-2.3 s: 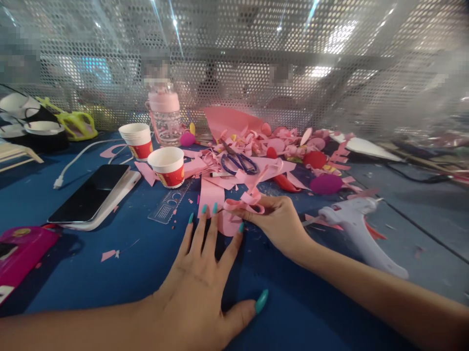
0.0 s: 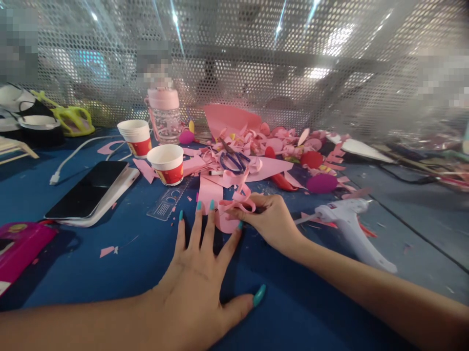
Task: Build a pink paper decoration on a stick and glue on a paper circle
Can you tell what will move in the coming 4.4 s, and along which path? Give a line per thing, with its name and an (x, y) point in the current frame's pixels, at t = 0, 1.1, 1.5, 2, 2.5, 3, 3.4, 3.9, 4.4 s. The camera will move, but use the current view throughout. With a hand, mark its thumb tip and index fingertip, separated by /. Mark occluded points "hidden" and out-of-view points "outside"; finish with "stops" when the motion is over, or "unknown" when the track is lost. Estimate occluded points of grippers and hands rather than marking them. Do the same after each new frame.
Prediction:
pink looped paper decoration on a stick: (241, 197) (261, 190) (268, 187) (272, 184) (275, 180) (271, 183) stops
pink paper circle: (226, 220) (237, 209) (241, 206) (245, 200) (248, 200) (243, 202) (246, 201) (245, 201) (246, 198)
left hand: (259, 298)/(241, 229) (212, 221)/(207, 197) (226, 239)/(217, 201) (229, 248)/(229, 210) (211, 189)/(200, 165) (205, 192)/(201, 160) (206, 192)/(202, 163) (205, 190)/(210, 170) (232, 203)/(232, 192)
right hand: (227, 209)/(227, 208) (245, 197)/(241, 190) (251, 191)/(250, 184) (257, 185)/(255, 180) (261, 182)/(255, 175) (257, 184)/(253, 186) (259, 181)/(255, 183) stops

